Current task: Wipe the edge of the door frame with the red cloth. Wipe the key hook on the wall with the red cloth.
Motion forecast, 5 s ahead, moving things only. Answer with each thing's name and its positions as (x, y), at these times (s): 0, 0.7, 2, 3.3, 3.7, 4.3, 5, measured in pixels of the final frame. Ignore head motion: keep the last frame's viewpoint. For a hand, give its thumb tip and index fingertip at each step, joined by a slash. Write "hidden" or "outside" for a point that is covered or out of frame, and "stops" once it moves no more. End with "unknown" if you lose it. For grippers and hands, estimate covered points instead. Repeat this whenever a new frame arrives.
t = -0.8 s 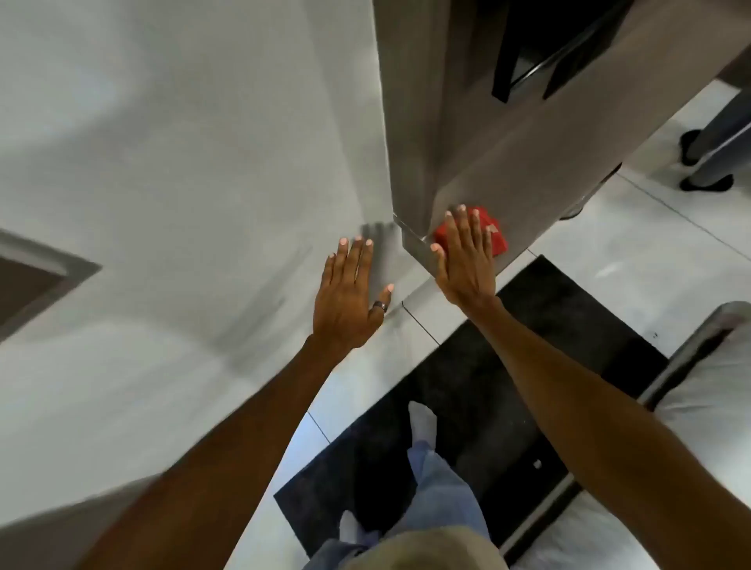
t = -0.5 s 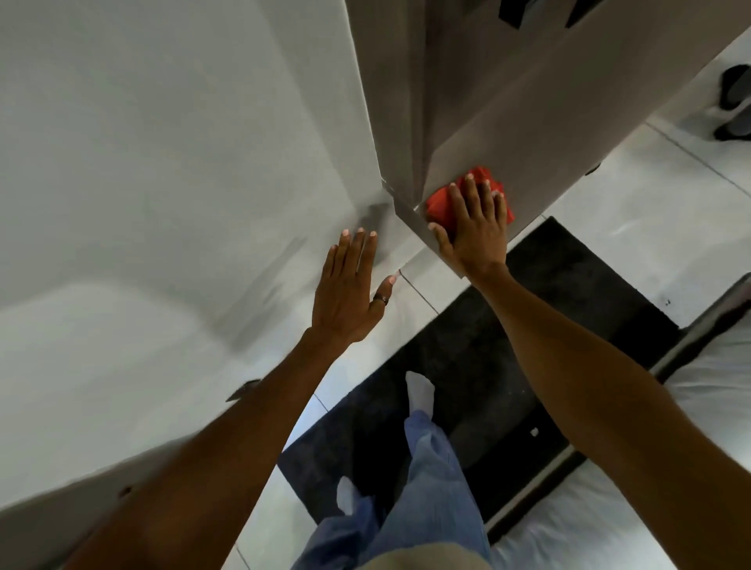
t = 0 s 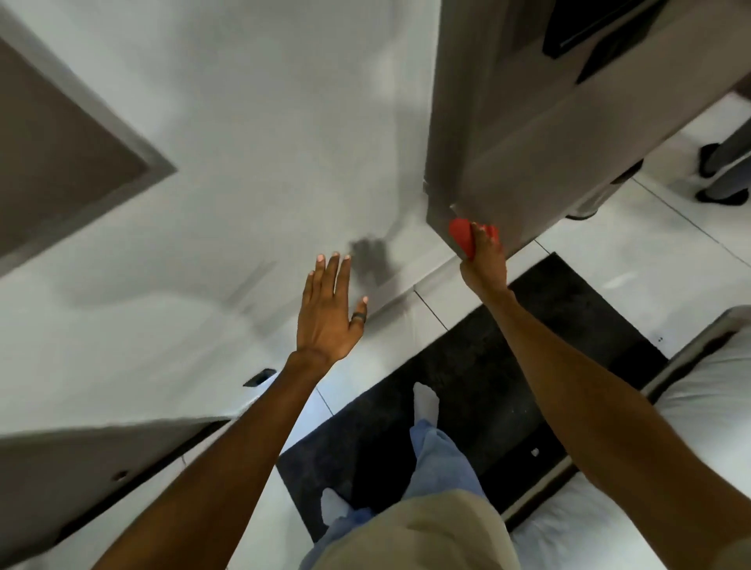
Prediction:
red cloth: (472, 236) outside outside outside outside outside outside
left hand: (363, 296)/(342, 257) outside outside outside outside outside outside
right hand: (471, 261)/(472, 228) outside outside outside outside outside outside

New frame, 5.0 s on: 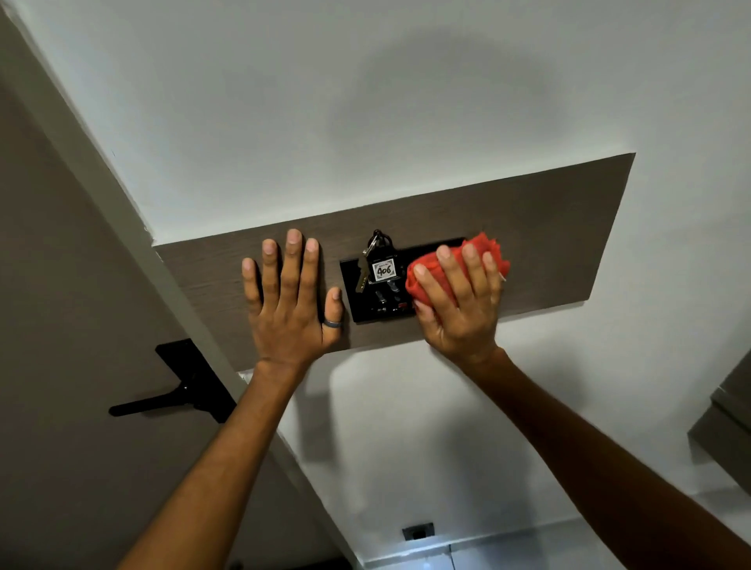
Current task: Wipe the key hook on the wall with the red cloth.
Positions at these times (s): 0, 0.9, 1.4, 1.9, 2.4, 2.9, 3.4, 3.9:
red cloth: (456, 270) (409, 286) (419, 280) (437, 269) (451, 261) (461, 258) (463, 265) (459, 284)
right hand: (423, 288)/(424, 255) (375, 291)/(393, 251) (383, 294)/(385, 252) (402, 272)/(410, 235) (414, 265)/(426, 226) (422, 268)/(429, 226) (431, 281)/(426, 245) (443, 295)/(428, 269)

